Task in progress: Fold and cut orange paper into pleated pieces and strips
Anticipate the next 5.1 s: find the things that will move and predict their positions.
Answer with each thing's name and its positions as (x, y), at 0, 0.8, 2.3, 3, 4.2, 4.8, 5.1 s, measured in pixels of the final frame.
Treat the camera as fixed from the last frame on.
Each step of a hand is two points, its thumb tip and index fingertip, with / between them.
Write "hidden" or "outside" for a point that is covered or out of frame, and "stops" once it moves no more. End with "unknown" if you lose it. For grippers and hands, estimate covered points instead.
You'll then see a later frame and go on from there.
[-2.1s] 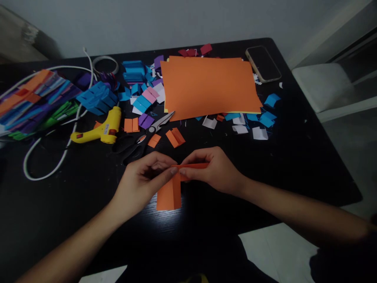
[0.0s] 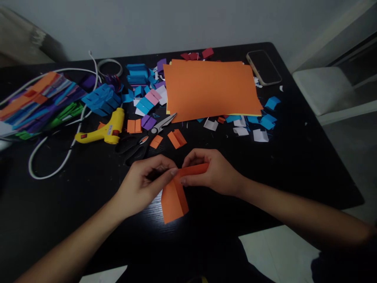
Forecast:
folded orange paper strip: (176, 180) (176, 162) (177, 169) (173, 175) (181, 162) (181, 158) (181, 161)
left hand: (178, 170)/(177, 175) (156, 174)/(172, 152) (172, 168)/(168, 170) (175, 171)/(174, 156) (178, 168)/(175, 160) (174, 164)/(173, 158) (177, 169)/(176, 160)
right hand: (177, 187)/(183, 170) (182, 169)/(178, 148) (184, 175)/(178, 159) (180, 183)/(172, 167) (187, 156)/(195, 132) (194, 147)/(204, 134) (190, 158)/(194, 135)

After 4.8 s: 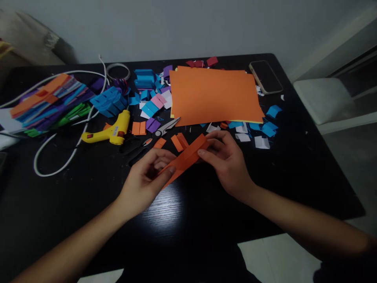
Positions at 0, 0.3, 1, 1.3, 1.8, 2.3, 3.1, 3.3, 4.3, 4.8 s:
folded orange paper strip: (184, 161) (184, 164) (181, 168) (180, 170) (177, 177) (180, 167) (184, 177) (184, 179) (178, 179) (179, 183)
left hand: (177, 167)/(176, 161) (180, 172)/(179, 163) (179, 168)/(176, 165) (175, 170)/(178, 165) (178, 169)/(179, 162) (180, 172)/(181, 168) (177, 174)/(175, 162) (179, 174)/(184, 169) (177, 170)/(178, 170) (178, 173)/(180, 171)
right hand: (198, 151)/(208, 139) (193, 161)/(197, 140) (194, 160)/(188, 163) (194, 165)/(186, 166) (187, 174)/(181, 172) (188, 169)/(184, 169) (185, 172)/(185, 172) (184, 174)/(184, 173) (183, 175)/(180, 164) (191, 177)/(178, 180)

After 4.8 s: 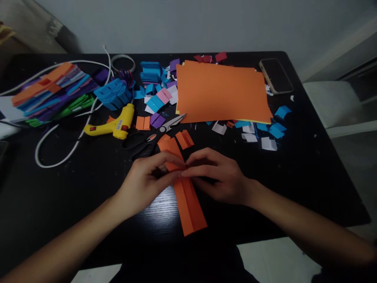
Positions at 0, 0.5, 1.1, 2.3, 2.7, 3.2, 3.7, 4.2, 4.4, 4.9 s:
left hand: (182, 171)/(184, 168) (185, 175)/(184, 173) (179, 171)/(183, 171) (181, 173)/(182, 169) (182, 173)/(180, 167) (182, 177)/(181, 164) (180, 173)/(173, 137) (188, 176)/(174, 137) (189, 178)/(178, 138) (188, 182)/(178, 139)
right hand: (196, 175)/(183, 178) (191, 177)/(186, 174) (187, 174)/(188, 168) (193, 178)/(185, 174) (192, 178)/(185, 174) (192, 181)/(183, 180) (190, 182)/(186, 176) (189, 182)/(185, 177) (190, 183)/(185, 179) (188, 184)/(183, 180)

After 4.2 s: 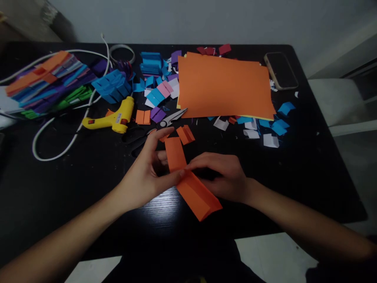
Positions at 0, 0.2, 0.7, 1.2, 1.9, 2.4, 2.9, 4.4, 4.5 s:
folded orange paper strip: (186, 175) (184, 179) (182, 180) (181, 180) (180, 180) (183, 172) (183, 165) stops
left hand: (188, 171)/(175, 131) (189, 174)/(178, 133) (189, 177)/(179, 134) (189, 178)/(178, 132) (188, 178)/(176, 128) (185, 171)/(177, 136) (181, 161)/(167, 140) (180, 162)/(177, 140) (179, 163)/(183, 147)
right hand: (190, 178)/(186, 173) (190, 178)/(186, 174) (188, 180)/(183, 175) (188, 181)/(184, 177) (189, 180)/(183, 176) (190, 174)/(185, 170) (189, 167)/(184, 160) (189, 170)/(183, 161) (188, 171)/(183, 162)

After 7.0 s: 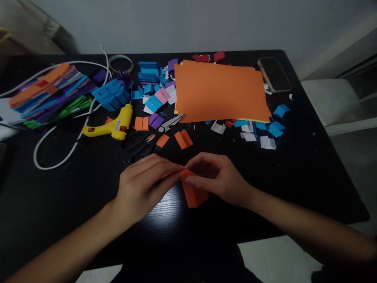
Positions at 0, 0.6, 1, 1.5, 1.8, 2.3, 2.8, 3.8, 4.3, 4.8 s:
left hand: (181, 174)/(189, 171) (183, 173)/(185, 171) (183, 175)/(184, 171) (184, 174)/(186, 171) (185, 172)/(188, 168) (185, 168)/(189, 169) (184, 166)/(187, 170) (185, 169)/(189, 170) (183, 169)/(189, 169) (182, 170)/(183, 168)
right hand: (184, 186)/(185, 171) (186, 179)/(186, 169) (187, 172)/(186, 169) stops

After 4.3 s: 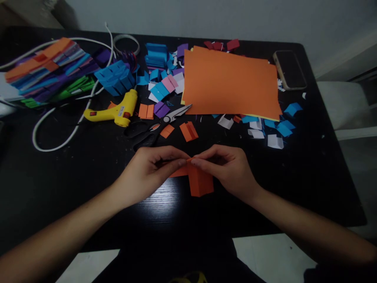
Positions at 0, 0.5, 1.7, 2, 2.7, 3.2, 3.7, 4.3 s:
left hand: (188, 161)/(194, 162) (186, 162)/(187, 160) (190, 163)/(188, 166) (190, 162)/(189, 166) (189, 165)/(189, 167) stops

